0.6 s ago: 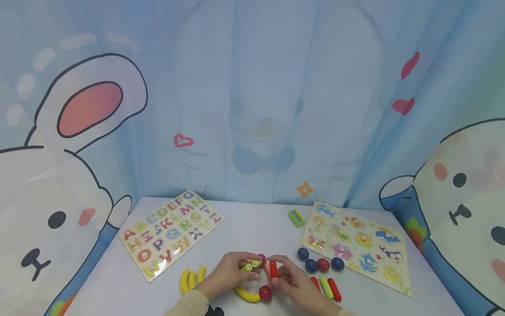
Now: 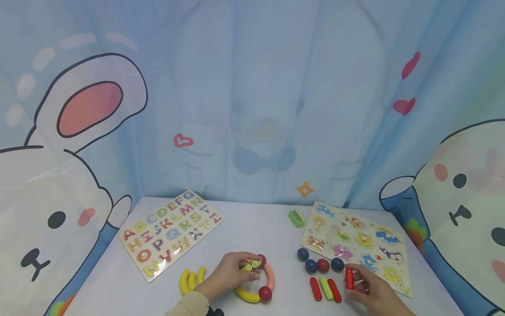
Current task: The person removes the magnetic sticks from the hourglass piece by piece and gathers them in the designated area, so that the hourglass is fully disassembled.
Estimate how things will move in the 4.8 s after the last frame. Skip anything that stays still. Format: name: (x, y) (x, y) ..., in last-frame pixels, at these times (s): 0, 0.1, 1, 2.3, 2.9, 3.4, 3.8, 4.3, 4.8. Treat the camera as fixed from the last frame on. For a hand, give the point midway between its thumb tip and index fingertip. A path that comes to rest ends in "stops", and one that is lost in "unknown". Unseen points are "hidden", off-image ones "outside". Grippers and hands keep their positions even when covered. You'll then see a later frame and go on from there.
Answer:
red straight magnetic stick: (350, 278) (349, 283) (344, 289) stops
lime green straight magnetic stick: (247, 268) (247, 268) (247, 268) (247, 268) (243, 267) (238, 265) stops
red magnetic ball: (265, 293) (265, 293) (265, 293) (265, 293) (262, 292) (256, 296) (254, 297) (252, 300) (251, 302)
yellow curved magnetic stick: (247, 296) (247, 296) (247, 296) (247, 296) (244, 295) (239, 294) stops
red magnetic ball: (261, 259) (261, 259) (261, 259) (261, 259) (261, 261) (261, 262) (262, 265) (264, 268) (265, 272)
pink curved magnetic stick: (271, 276) (271, 276) (271, 276) (271, 276) (267, 282) (265, 287) (263, 288) (265, 291) (266, 293)
left hand: (274, 265) (274, 265) (274, 265) (272, 264) (270, 262) (263, 262) (256, 263) stops
right hand: (353, 276) (354, 281) (351, 286) (274, 257) (269, 258) (269, 262) (269, 264) (272, 262) (273, 252)

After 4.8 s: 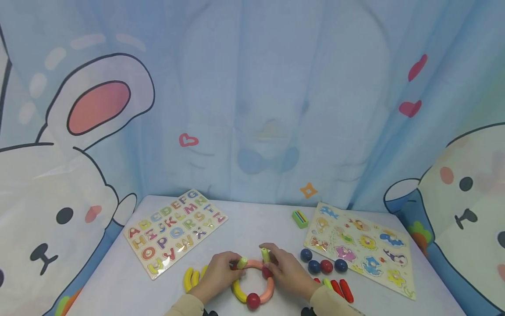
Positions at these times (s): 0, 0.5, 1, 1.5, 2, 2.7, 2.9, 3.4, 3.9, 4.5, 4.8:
lime green straight magnetic stick: (265, 255) (268, 254) (326, 265) (363, 291) (356, 289) stops
lime green straight magnetic stick: (241, 262) (241, 262) (241, 262) (241, 262) (241, 262) (241, 262) (241, 262) (243, 262) (243, 259) (312, 252) (365, 273)
right hand: (276, 252) (278, 250) (331, 260) (366, 287) (364, 287) (332, 267) (287, 261) (254, 263) (253, 260) (317, 248) (366, 269)

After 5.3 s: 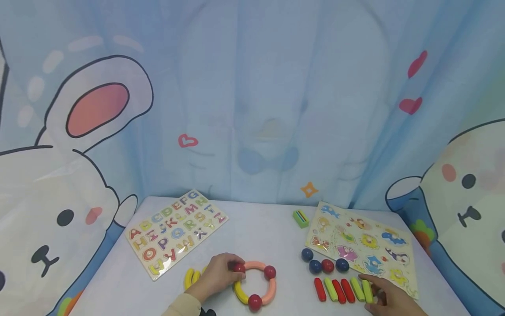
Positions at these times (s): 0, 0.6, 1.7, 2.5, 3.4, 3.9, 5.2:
red magnetic ball: (255, 302) (255, 302) (257, 297) (256, 294) (258, 290) (274, 268) (319, 248)
left hand: (260, 267) (260, 268) (259, 287) stops
right hand: (370, 288) (371, 288) (292, 278) (266, 291) (267, 288) (282, 265) (328, 245)

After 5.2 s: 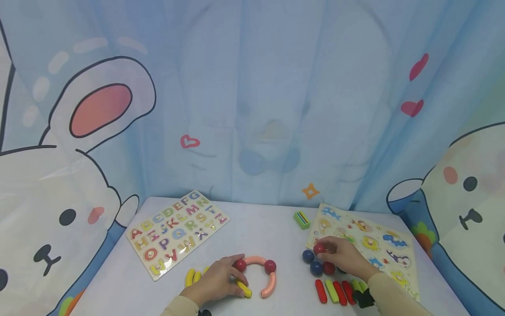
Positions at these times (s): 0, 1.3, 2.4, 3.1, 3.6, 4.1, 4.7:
yellow curved magnetic stick: hidden hidden (242, 287) (239, 284) (240, 284) (223, 284) (213, 283)
right hand: (329, 246) (329, 249) (278, 265) stops

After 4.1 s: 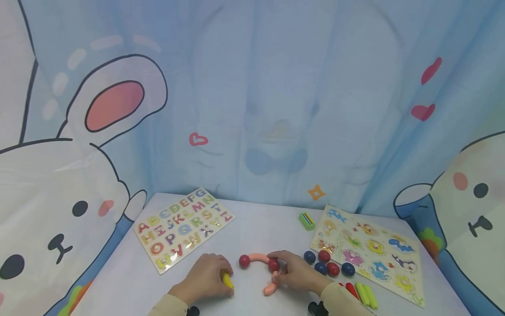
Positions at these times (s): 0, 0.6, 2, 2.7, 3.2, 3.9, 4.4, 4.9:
yellow curved magnetic stick: (227, 281) (218, 279) hidden (208, 267) stops
red magnetic ball: (245, 261) (245, 261) (242, 277) (252, 293) (253, 292) (280, 274) (349, 266) (365, 273)
pink curved magnetic stick: (259, 257) (259, 257) (249, 260) (243, 277) stops
red magnetic ball: (274, 264) (274, 264) (263, 257) (249, 261) stops
pink curved magnetic stick: (273, 285) (273, 285) (273, 269) (265, 262) stops
left hand: (249, 280) (241, 277) (255, 266) (262, 285) stops
right hand: (283, 265) (282, 264) (283, 255) (281, 259) (264, 290) (287, 272) (351, 259) (370, 267)

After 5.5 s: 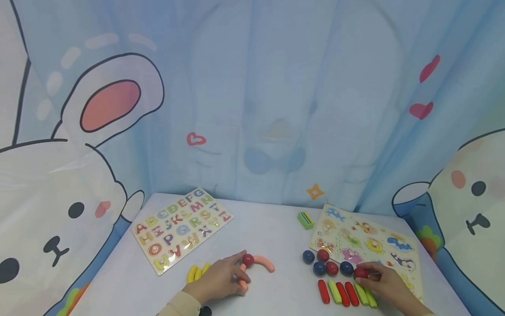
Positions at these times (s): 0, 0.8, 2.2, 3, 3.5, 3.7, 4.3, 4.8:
pink curved magnetic stick: (243, 279) (242, 279) (238, 280) (220, 276) hidden hidden hidden hidden
red magnetic ball: (248, 260) (247, 260) (249, 260) (248, 261) (250, 275) (248, 278) (249, 283) (255, 284)
pink curved magnetic stick: (265, 262) (264, 261) (262, 262) (262, 262) (263, 264) (259, 264) (255, 264) (246, 268)
left hand: (263, 284) (263, 283) (261, 278) (250, 270) (262, 272) (264, 277) stops
right hand: (366, 270) (364, 259) (273, 258) (274, 257) (281, 258) (276, 258) (274, 258) (270, 268)

